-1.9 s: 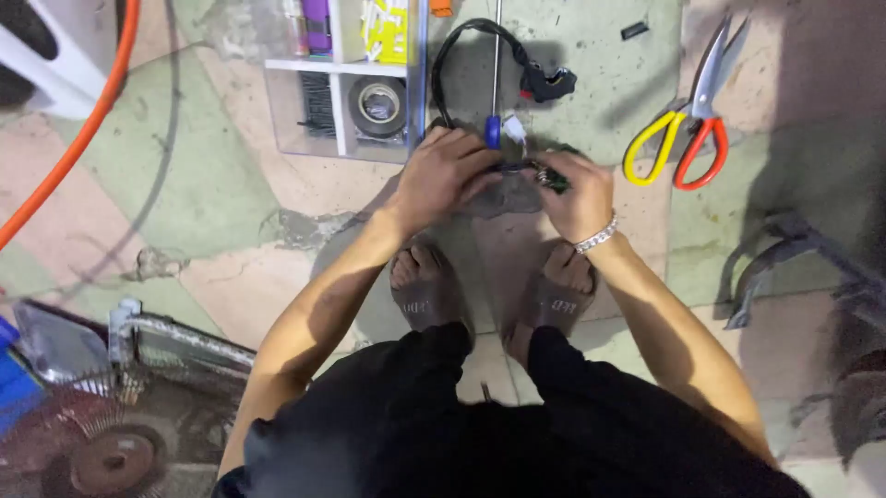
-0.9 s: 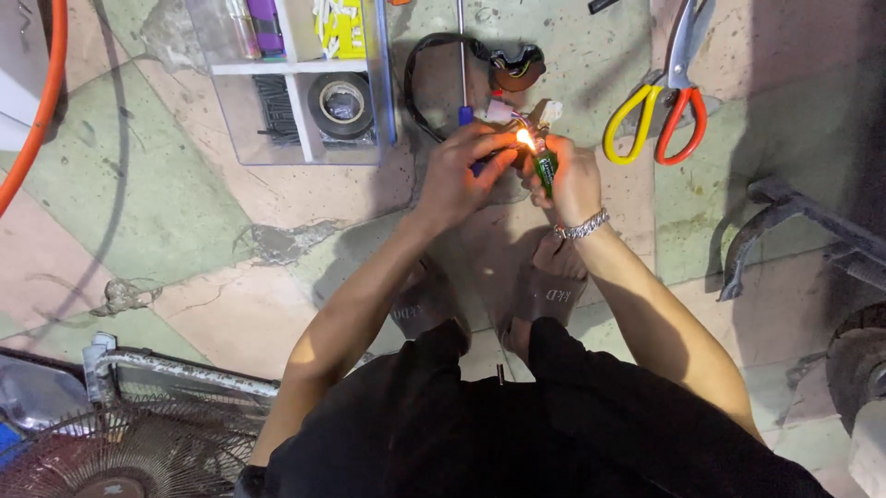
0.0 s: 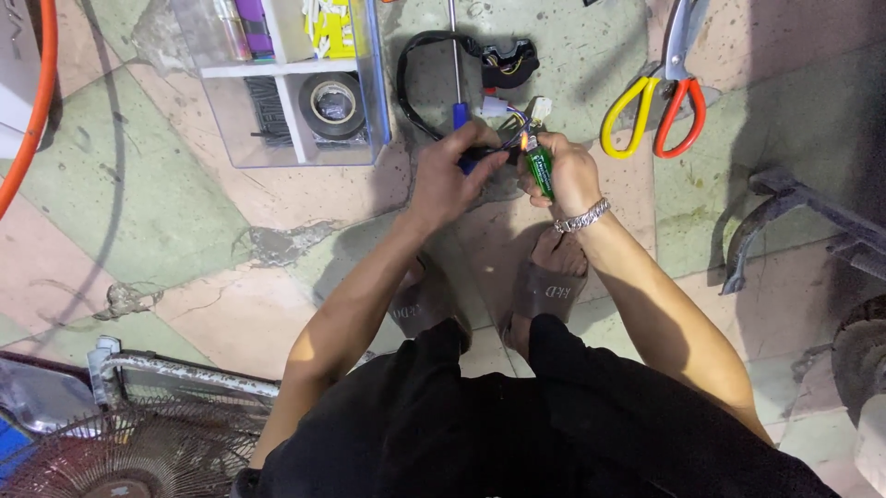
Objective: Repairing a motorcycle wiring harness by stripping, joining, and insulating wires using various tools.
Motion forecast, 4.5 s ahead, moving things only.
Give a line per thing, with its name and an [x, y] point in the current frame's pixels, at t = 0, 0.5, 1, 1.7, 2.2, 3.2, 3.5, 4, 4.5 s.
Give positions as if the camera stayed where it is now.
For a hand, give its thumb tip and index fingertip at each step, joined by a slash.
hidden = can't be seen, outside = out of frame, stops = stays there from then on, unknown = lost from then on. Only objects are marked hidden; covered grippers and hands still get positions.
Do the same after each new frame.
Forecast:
green lighter: [540, 167] [540, 165] [542, 165] [533, 165] [532, 168] [556, 147] [569, 130] [600, 123] [605, 117]
handlebar switch with black harness and white connectors: [404, 83] [404, 85] [404, 84] [403, 86] [404, 87] [409, 94] [410, 114] [403, 130] [401, 129]
left hand: [507, 159]/[489, 140] [503, 157]/[492, 136] [505, 157]/[496, 152] [505, 158]/[498, 142] [506, 158]/[495, 144] [512, 160]/[492, 139] [518, 165]/[513, 136] [523, 155]/[515, 158] [518, 145]/[517, 140]
right hand: [542, 135]/[531, 152] [546, 133]/[532, 153] [545, 128]/[529, 159] [540, 139]/[531, 164] [534, 139]/[523, 167] [524, 131]/[529, 148] [524, 125]/[539, 130] [544, 116]/[560, 128] [550, 100]/[561, 117]

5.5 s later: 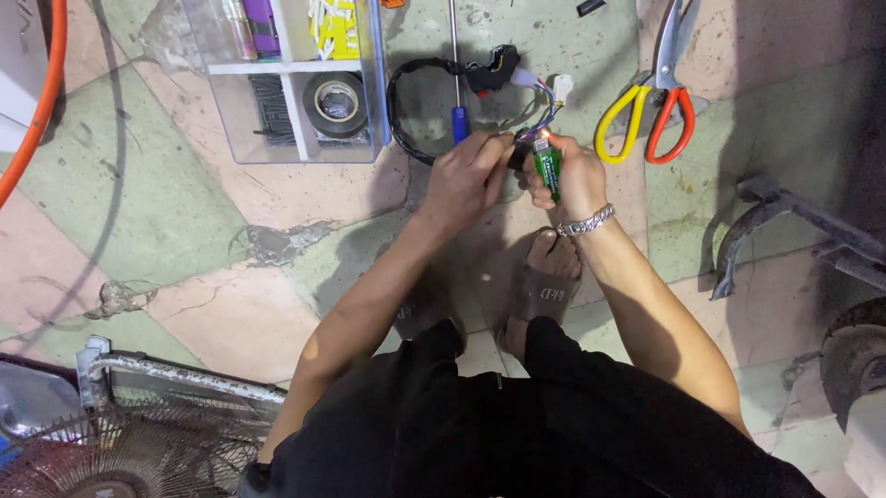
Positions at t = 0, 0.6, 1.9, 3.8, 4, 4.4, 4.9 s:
green lighter: [547, 167] [546, 172] [546, 166] [609, 139] [658, 25] [571, 113] [495, 284]
handlebar switch with black harness and white connectors: [399, 130] [397, 131] [401, 138] [452, 143] [480, 203] stops
long black wiring harness: hidden hidden hidden hidden hidden [362, 36] [408, 235]
orange connector with wires: outside outside outside outside [444, 63] [546, 178] [477, 334]
left hand: [508, 151]/[513, 140] [505, 155]/[510, 138] [504, 201]/[501, 186] unknown
right hand: [556, 129]/[533, 166] [553, 134]/[530, 167] [518, 164]/[531, 185] [582, 122]/[595, 112] outside [506, 100]/[512, 88] [439, 278]/[437, 268]

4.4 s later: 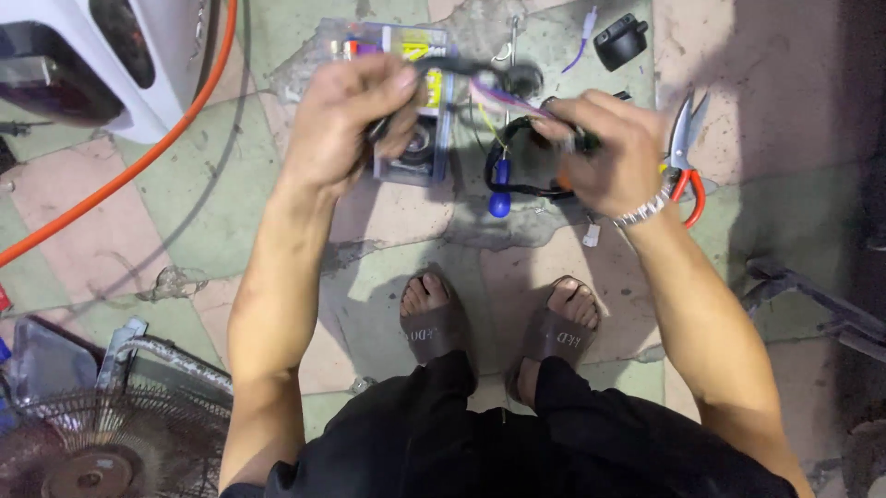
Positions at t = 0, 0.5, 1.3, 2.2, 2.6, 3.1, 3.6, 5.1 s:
green lighter: [584, 140] [516, 261] [615, 92] [555, 259] [542, 250] stops
scissors with red and yellow handles: [678, 166] [678, 166] [678, 166] [678, 166] [674, 177] [720, 207] [568, 160] [554, 250]
long black wiring harness: [450, 66] [458, 215] [569, 145] [628, 120] [621, 116] [586, 128] [537, 124] [556, 143]
orange connector with wires: [565, 177] [499, 302] hidden [552, 194] [549, 194] [507, 215] [483, 239] [491, 237]
left hand: [415, 83]/[419, 98] [452, 249]/[446, 240] [471, 182]/[485, 158] [591, 159]/[600, 170] [588, 157]/[599, 167] [554, 175]/[566, 187] [560, 176]/[548, 217] [522, 204]/[517, 190]
right hand: [538, 126]/[543, 116] [474, 249]/[473, 243] [542, 138]/[526, 80] [555, 268]/[565, 244] [637, 215]/[697, 179] [674, 208]/[691, 207] [543, 169]/[555, 145] [545, 267]/[546, 268]

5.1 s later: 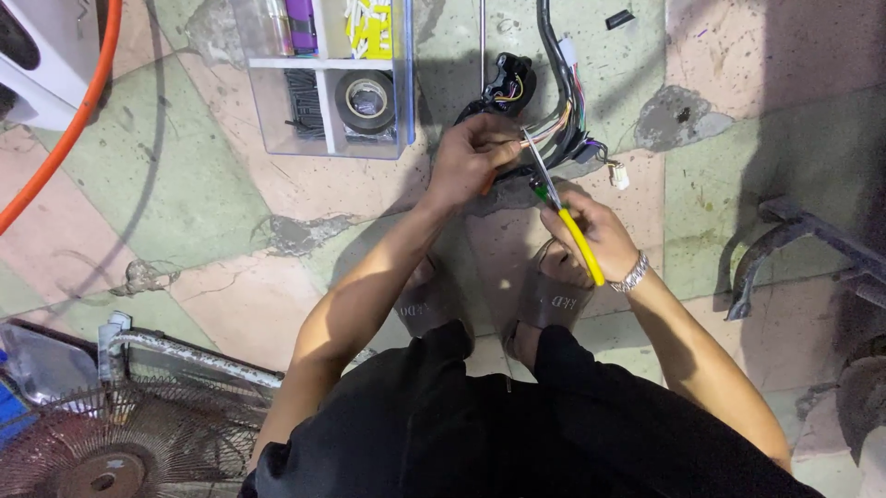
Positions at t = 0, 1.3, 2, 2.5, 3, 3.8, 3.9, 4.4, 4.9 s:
scissors with red and yellow handles: [556, 202] [569, 186] [580, 176] [624, 131] [590, 199] [558, 251] [557, 250] [621, 117] [685, 97]
long black wiring harness: [556, 66] [558, 61] [563, 57] [591, 52] [591, 52] [591, 52] [591, 52] [599, 52] [633, 38]
orange connector with wires: [486, 184] [488, 184] [484, 178] [504, 128] [520, 203] [505, 250] [502, 252] [485, 243] [485, 243]
left hand: [518, 144]/[512, 127] [523, 148]/[525, 140] [525, 143]/[529, 133] [549, 90]/[561, 73] [536, 171]/[536, 144] [495, 237]/[482, 245] [487, 226]/[474, 234] [513, 176]/[498, 167] [585, 68]/[585, 63]
right hand: [547, 216]/[548, 215] [562, 187]/[557, 201] [571, 184]/[566, 208] [592, 140]/[595, 148] [521, 226]/[557, 182] [507, 269]/[534, 237] [506, 269]/[534, 237] [580, 128]/[623, 108] [647, 109]/[684, 87]

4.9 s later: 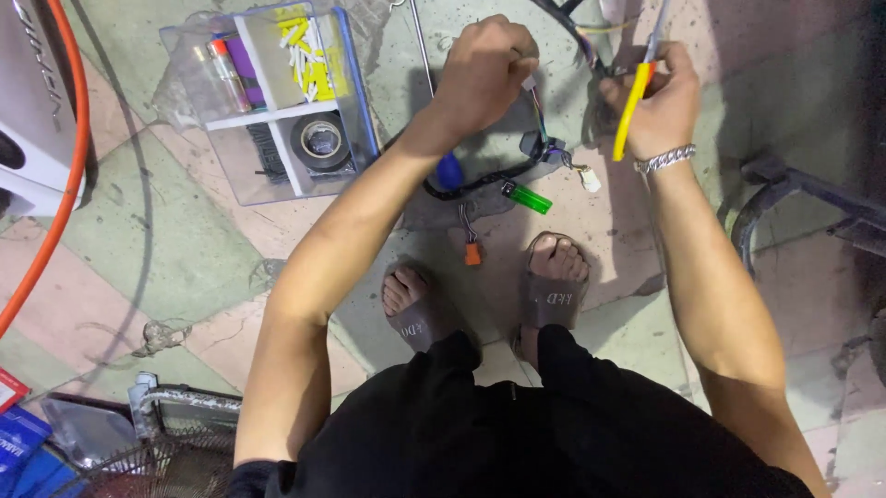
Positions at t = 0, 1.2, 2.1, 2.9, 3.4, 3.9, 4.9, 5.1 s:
scissors with red and yellow handles: [644, 76] [523, 173] [596, 145] stops
handlebar switch with black harness and white connectors: [448, 192] [390, 218] [391, 215] [421, 224] [438, 239] [502, 190] [459, 258] [491, 263]
long black wiring harness: [570, 30] [569, 81] stops
left hand: [531, 67]/[528, 62] [451, 213]/[444, 223] [459, 210]/[461, 206] [499, 250]/[478, 255] [495, 318]/[491, 321] [433, 312]/[414, 319] [485, 319]/[483, 318] [486, 336]/[497, 336]
right hand: [609, 93]/[642, 65] [490, 204]/[507, 160] [499, 220]/[504, 207] [498, 259]/[497, 261] [543, 305]/[543, 325] [649, 277]/[618, 274] [511, 330]/[498, 323] [514, 347]/[506, 349]

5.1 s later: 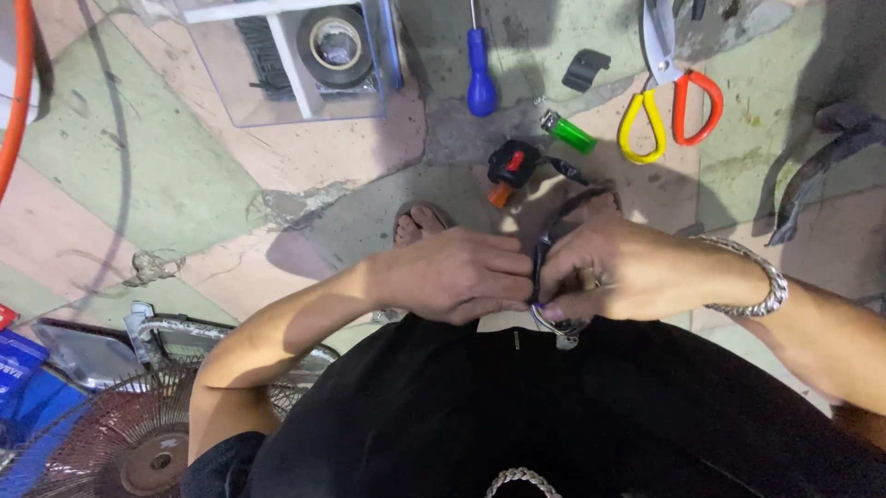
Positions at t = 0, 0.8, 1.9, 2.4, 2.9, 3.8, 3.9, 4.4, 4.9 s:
scissors with red and yellow handles: [666, 77] [666, 77] [666, 77] [666, 77] [666, 77] [682, 120] [675, 160] [617, 134] [611, 121]
handlebar switch with black harness and white connectors: [561, 214] [579, 206] [573, 130] [560, 139] [609, 120] [561, 59] [563, 58] [571, 61] [573, 53]
left hand: [530, 297]/[539, 296] [503, 312]/[479, 309] [532, 199]/[516, 190] [558, 168]/[543, 190] [582, 155]/[578, 153] [618, 74]/[596, 84] [619, 71]/[592, 72] [609, 68]/[589, 69] [608, 71]/[590, 72]
right hand: [553, 308]/[543, 309] [596, 319]/[579, 306] [614, 208]/[609, 237] [539, 185]/[569, 132] [620, 111]/[616, 109] [655, 168]/[686, 110] [632, 203]/[654, 149] [585, 148]/[597, 125] [584, 131]/[586, 128]

